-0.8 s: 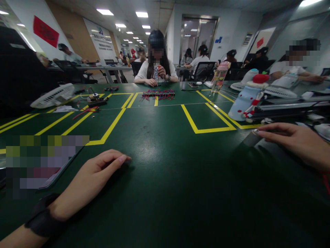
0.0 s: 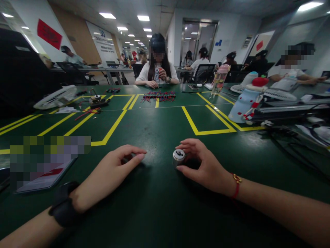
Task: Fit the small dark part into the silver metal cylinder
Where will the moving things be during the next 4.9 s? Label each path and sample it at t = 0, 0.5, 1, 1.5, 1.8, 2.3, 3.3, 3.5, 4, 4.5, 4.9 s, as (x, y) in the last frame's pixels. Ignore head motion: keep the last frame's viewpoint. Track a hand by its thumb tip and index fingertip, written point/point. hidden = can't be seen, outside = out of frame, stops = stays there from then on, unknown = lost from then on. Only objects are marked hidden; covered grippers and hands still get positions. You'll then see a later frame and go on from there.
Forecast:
silver metal cylinder: (178, 158) (179, 160) (186, 153) (258, 139) (257, 139) (257, 139) (257, 139) (257, 139) (246, 136) (175, 161) (177, 159)
small dark part: (179, 153) (179, 154) (172, 165) (172, 165) (172, 165) (207, 152) (261, 131) (250, 134) (218, 143) (175, 155) (179, 152)
left hand: (145, 157)/(148, 154) (174, 153)/(176, 153) (169, 165)/(169, 158) (127, 156)/(130, 156) (127, 155)/(128, 157) (129, 156)/(130, 159) (128, 159)/(129, 162) (127, 159)/(129, 161) (128, 160)/(129, 162) (136, 157)/(137, 159) (178, 151)/(180, 151)
right hand: (181, 170)/(180, 146) (181, 168)/(180, 147) (190, 159)/(188, 142) (250, 140)/(262, 123) (179, 172)/(176, 156) (258, 132)/(258, 130) (263, 132)/(265, 132) (265, 134)/(260, 129) (243, 140)/(250, 130) (178, 170)/(174, 151) (178, 169)/(176, 149)

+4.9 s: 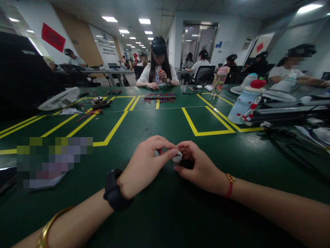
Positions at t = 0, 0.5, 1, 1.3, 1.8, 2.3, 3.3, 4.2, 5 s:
silver metal cylinder: (177, 159) (179, 158) (260, 140) (260, 141) (260, 141) (260, 141) (260, 141) (177, 160) (180, 158)
small dark part: (178, 152) (172, 165) (170, 165) (170, 165) hidden hidden hidden hidden (181, 153)
left hand: (177, 151)/(179, 151) (173, 167)/(173, 160) (126, 155)/(128, 157) (128, 156)/(130, 159) (128, 155)/(129, 159) (127, 157)/(127, 159) (126, 157)/(127, 160) (127, 157)/(129, 159) (175, 157)/(175, 157)
right hand: (178, 169)/(176, 149) (182, 165)/(180, 148) (253, 141)/(266, 126) (181, 170)/(178, 156) (259, 132)/(259, 129) (267, 130)/(270, 131) (262, 133)/(272, 135) (182, 165)/(180, 154) (181, 167)/(177, 153)

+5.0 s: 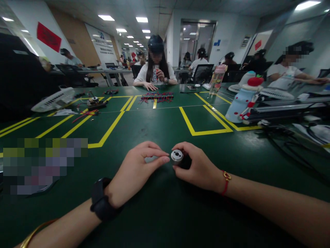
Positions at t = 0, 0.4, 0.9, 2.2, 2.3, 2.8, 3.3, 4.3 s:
silver metal cylinder: (176, 158) (185, 152) (257, 140) (256, 140) (256, 140) (256, 140) (256, 140) (173, 159)
small dark part: (177, 154) (169, 166) (169, 166) hidden hidden hidden hidden (175, 153)
left hand: (170, 158)/(171, 158) (164, 165)/(165, 157) (117, 156)/(120, 152) (118, 157)/(122, 156) (117, 157)/(122, 156) (119, 157)/(123, 157) (119, 158)/(123, 158) (159, 155)/(163, 150)
right hand: (177, 168)/(173, 154) (186, 160)/(184, 145) (244, 142)/(254, 126) (264, 132)/(267, 132) (264, 132)/(266, 131) (262, 133)/(265, 133) (259, 140)/(262, 134) (175, 170)/(175, 148)

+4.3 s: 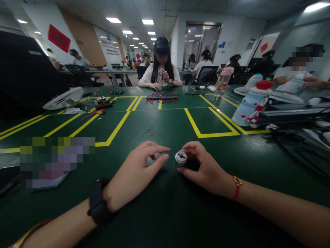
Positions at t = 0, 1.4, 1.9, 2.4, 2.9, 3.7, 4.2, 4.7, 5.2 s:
silver metal cylinder: (180, 161) hidden hidden (259, 144) (259, 144) (260, 143) (182, 162) stops
small dark part: (181, 155) (175, 167) hidden hidden hidden hidden hidden (183, 157) (177, 170)
left hand: (166, 156)/(170, 151) (131, 161)/(133, 162) (133, 164)/(135, 167) (133, 165)/(136, 168) (134, 165)/(136, 168) (134, 167)/(136, 170) (133, 165)/(135, 168) (183, 158)/(186, 157) (176, 171)/(176, 170)
right hand: (182, 172)/(182, 150) (228, 154)/(230, 137) (229, 144)/(226, 139) (267, 138)/(268, 136) (268, 138)/(266, 135) (254, 144)/(263, 135) (183, 171)/(181, 154) (181, 178)/(182, 149) (181, 174)/(180, 155)

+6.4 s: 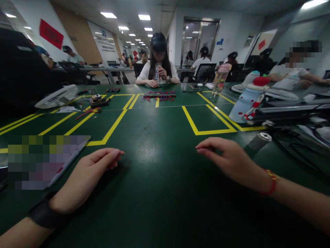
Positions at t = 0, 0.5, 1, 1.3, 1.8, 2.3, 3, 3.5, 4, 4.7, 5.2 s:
silver metal cylinder: (260, 141) (260, 141) (260, 141) (260, 141) (260, 141) (258, 141) (183, 158) (180, 159) (181, 159) (183, 157) (263, 141)
small dark part: hidden hidden hidden hidden hidden hidden hidden (181, 154) (182, 154) (172, 164) (172, 164)
left hand: (119, 152)/(123, 153) (120, 153)/(123, 154) (120, 154)/(123, 155) (120, 154)/(123, 155) (119, 155)/(122, 155) (119, 155)/(122, 155) (121, 154)/(124, 156) (181, 155)/(183, 153) (183, 154)/(185, 153) (171, 164)/(171, 156) (118, 158)/(122, 157)
right hand: (203, 150)/(199, 148) (265, 134)/(262, 133) (264, 135)/(262, 134) (267, 132)/(268, 132) (264, 135)/(262, 132) (264, 140)/(259, 133) (188, 164)/(184, 151) (180, 171)/(180, 147) (180, 170)/(177, 149) (185, 164)/(182, 148) (260, 142)/(266, 132)

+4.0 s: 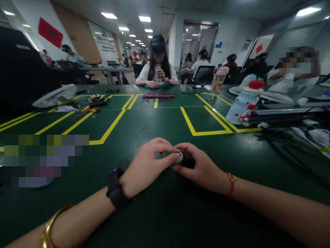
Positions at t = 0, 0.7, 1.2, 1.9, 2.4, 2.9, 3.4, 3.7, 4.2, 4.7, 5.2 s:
silver metal cylinder: (177, 159) (180, 157) (257, 142) (257, 142) (257, 143) (257, 143) (257, 142) (243, 136) (176, 158) (176, 159) (179, 156)
small dark part: (179, 154) (169, 164) (169, 164) hidden hidden hidden hidden hidden (177, 152) (176, 148) (171, 163)
left hand: (179, 154)/(181, 153) (168, 164)/(168, 156) (116, 158)/(119, 156) (119, 158)/(120, 159) (118, 158)/(120, 160) (118, 160)/(120, 161) (118, 160)/(120, 162) (121, 160)/(123, 162) (127, 159)/(129, 159) (175, 149)/(176, 150) (171, 163)/(173, 159)
right hand: (177, 170)/(173, 149) (181, 163)/(179, 148) (254, 143)/(261, 134) (224, 138)/(221, 134) (263, 134)/(265, 134) (262, 135)/(267, 136) (260, 144)/(263, 135) (244, 140)/(250, 131) (178, 167)/(176, 151) (178, 171)/(177, 148) (181, 166)/(178, 147)

